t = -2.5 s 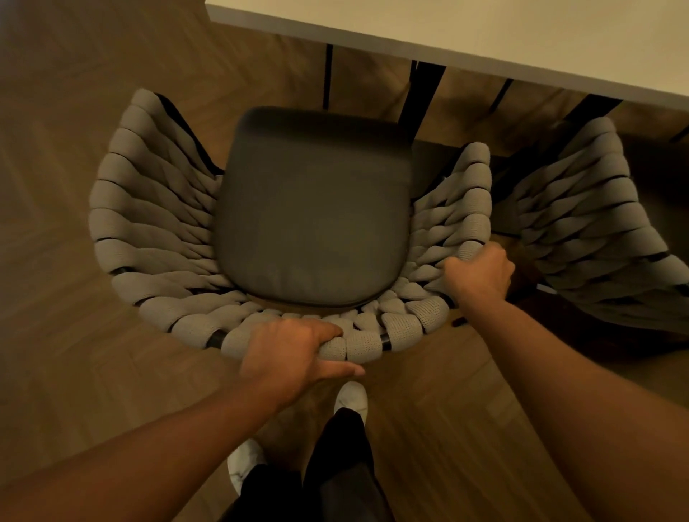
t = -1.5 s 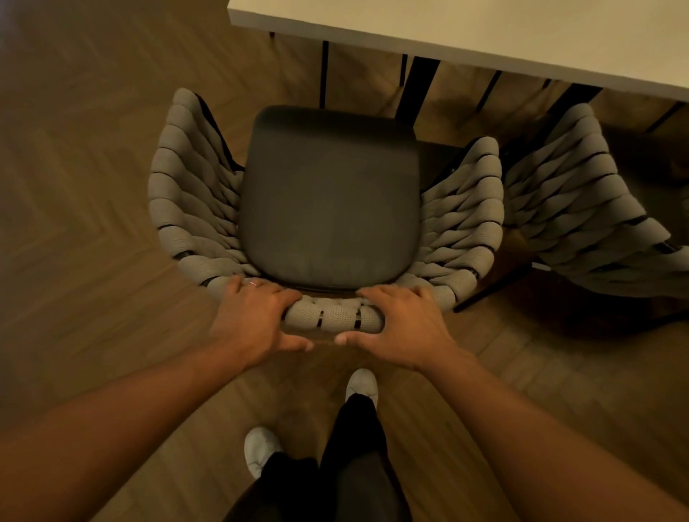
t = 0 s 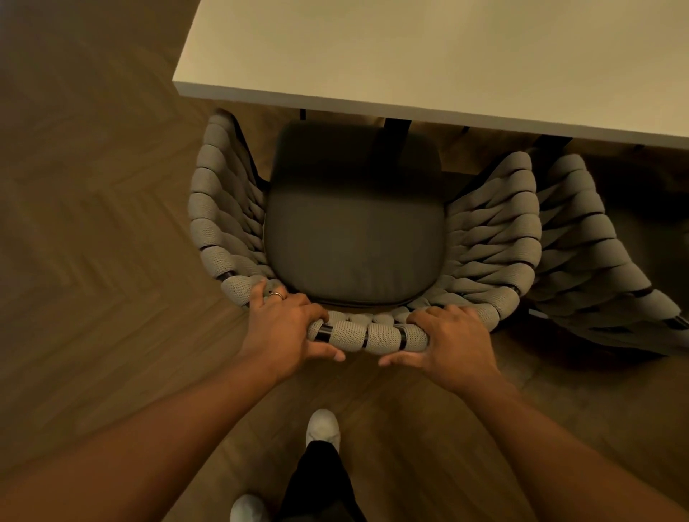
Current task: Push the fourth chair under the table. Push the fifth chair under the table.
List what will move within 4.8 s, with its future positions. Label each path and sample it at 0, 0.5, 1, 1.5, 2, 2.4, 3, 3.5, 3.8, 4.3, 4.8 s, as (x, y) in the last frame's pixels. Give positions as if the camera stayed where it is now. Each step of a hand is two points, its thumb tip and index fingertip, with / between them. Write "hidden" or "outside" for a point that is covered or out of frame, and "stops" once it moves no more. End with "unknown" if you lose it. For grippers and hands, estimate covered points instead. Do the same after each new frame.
woven chair with gray seat: (357, 226) (338, 155) stops
left hand: (349, 353)/(330, 313) (292, 298)/(295, 286) (75, 168)/(87, 165) outside outside outside outside outside outside outside outside
right hand: (379, 357)/(409, 328) (317, 297)/(328, 286) (132, 174)/(136, 175) outside/(5, 59) outside outside outside outside outside outside outside

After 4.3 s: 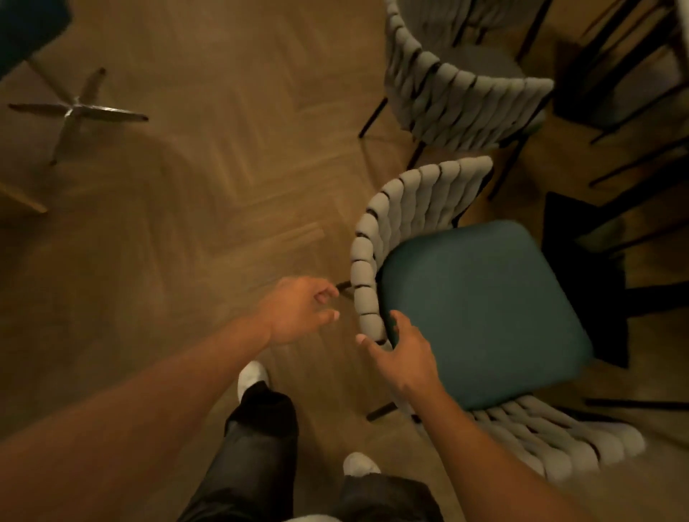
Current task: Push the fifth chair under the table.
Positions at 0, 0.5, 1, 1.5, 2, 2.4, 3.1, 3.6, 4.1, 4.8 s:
woven chair with teal seat: (474, 312) (474, 312) (461, 312) (455, 300) (464, 291) (498, 274) (541, 235) (557, 215) (563, 208) (567, 203)
left hand: (338, 311)/(338, 292) (357, 258)/(372, 237) (357, 260)/(381, 254) (348, 262)/(379, 261) (364, 250)/(384, 252) (412, 229)/(431, 234) (468, 184)/(480, 197) (489, 162)/(501, 178) (529, 154)/(545, 148) (518, 150)/(539, 119)
right hand: (359, 333)/(390, 311) (360, 283)/(384, 296) (361, 275)/(374, 291) (352, 272)/(372, 313) (370, 257)/(382, 301) (419, 233)/(427, 276) (469, 189)/(477, 228) (489, 167)/(490, 204) (491, 167)/(493, 204) (487, 157)/(493, 196)

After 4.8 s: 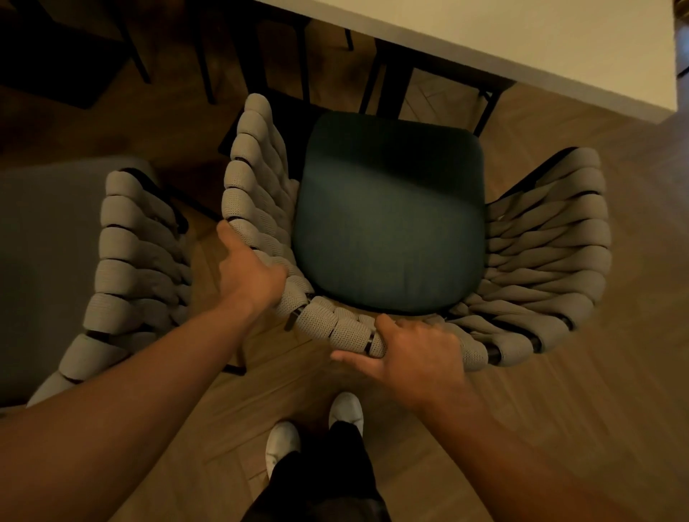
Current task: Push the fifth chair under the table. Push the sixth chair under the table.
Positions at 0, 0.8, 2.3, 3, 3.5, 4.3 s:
woven chair with teal seat: (398, 228) (390, 210) (395, 184) (401, 180) (386, 170) (386, 170)
woven chair with gray seat: (78, 274) (78, 274) (78, 274) (78, 274) (78, 274) (61, 286)
left hand: (279, 266)/(220, 219) (254, 208)/(208, 157) (346, 255)/(335, 228) (319, 249)/(316, 226) (81, 363)/(93, 345) outside
right hand: (334, 359)/(379, 335) (290, 298)/(343, 293) (367, 270)/(405, 262) (365, 265)/(384, 256) (161, 364)/(173, 324) outside

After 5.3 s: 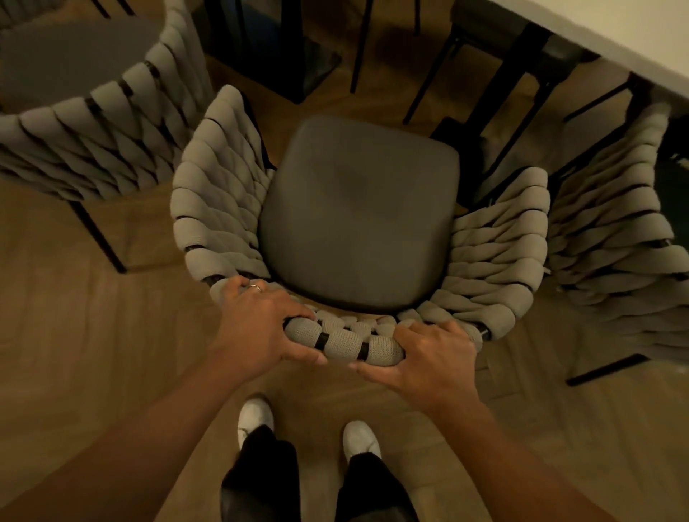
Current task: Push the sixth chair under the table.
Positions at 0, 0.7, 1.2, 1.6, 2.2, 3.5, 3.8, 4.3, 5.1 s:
woven chair with gray seat: (357, 226) (370, 189) (383, 169) (383, 167) (375, 169) (394, 172) (400, 168) (407, 160) (419, 162)
left hand: (331, 356)/(314, 314) (302, 237)/(301, 213) (324, 169)/(321, 164) (357, 160)/(350, 160) (392, 210)/(384, 202) (427, 198)/(415, 194) (439, 192)/(428, 187) (439, 195)/(426, 188) (364, 146)/(364, 143)
right hand: (352, 359)/(403, 355) (321, 249)/(368, 266) (337, 193)/(379, 213) (375, 159)/(389, 187) (470, 180)/(530, 161) (521, 179)/(547, 198) (531, 174)/(558, 193) (483, 168)/(521, 158) (387, 166)/(423, 195)

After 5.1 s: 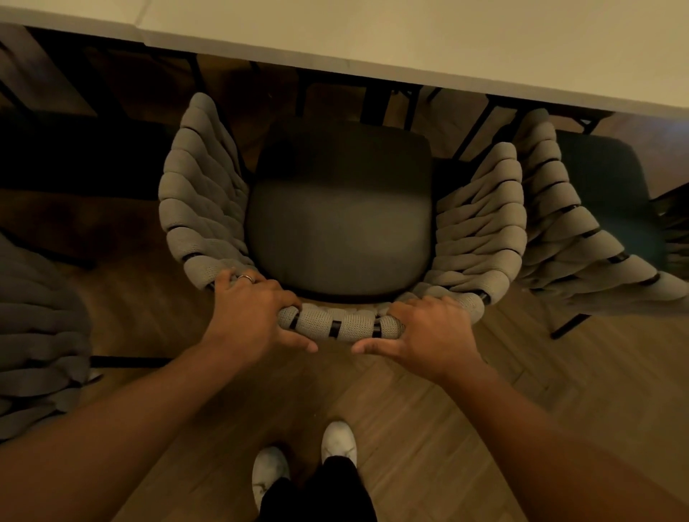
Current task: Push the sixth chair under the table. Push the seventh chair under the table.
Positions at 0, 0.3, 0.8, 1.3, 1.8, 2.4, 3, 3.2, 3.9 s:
woven chair with gray seat: (339, 221) (346, 207) (350, 200) (351, 192) stops
woven chair with gray seat: (41, 334) (41, 334) (41, 334) (41, 334) (41, 334) (41, 334) outside outside outside
left hand: (322, 345)/(303, 301) (335, 314)/(311, 274) (335, 296)/(319, 262) (274, 313)/(272, 291) outside outside outside outside outside
right hand: (356, 344)/(399, 330) (363, 311)/(406, 301) (365, 296)/(403, 290) (349, 300)/(356, 272) (85, 481)/(85, 431) outside outside outside outside

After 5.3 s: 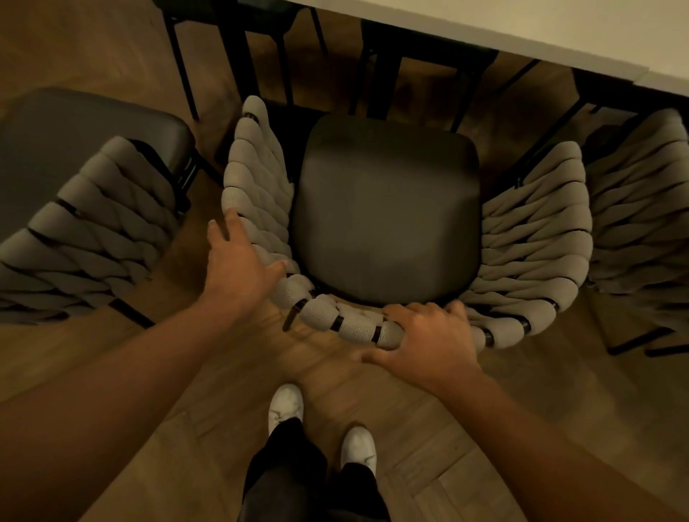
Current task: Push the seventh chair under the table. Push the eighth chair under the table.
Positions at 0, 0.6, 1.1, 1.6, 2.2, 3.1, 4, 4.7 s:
woven chair with gray seat: (393, 224) (396, 225) (392, 210) (392, 199) (389, 197) (396, 172) (397, 158) (397, 158)
left hand: (286, 261)/(231, 202) (281, 253)/(239, 230) (267, 215)/(228, 185) (288, 196)/(269, 155) (339, 262)/(318, 244) (368, 202)/(342, 197) (96, 221)/(102, 218) outside
right hand: (353, 353)/(384, 318) (317, 320)/(359, 318) (292, 275)/(336, 283) (286, 266)/(325, 257) (372, 295)/(407, 287) (393, 241)/(420, 236) (172, 241)/(176, 238) outside

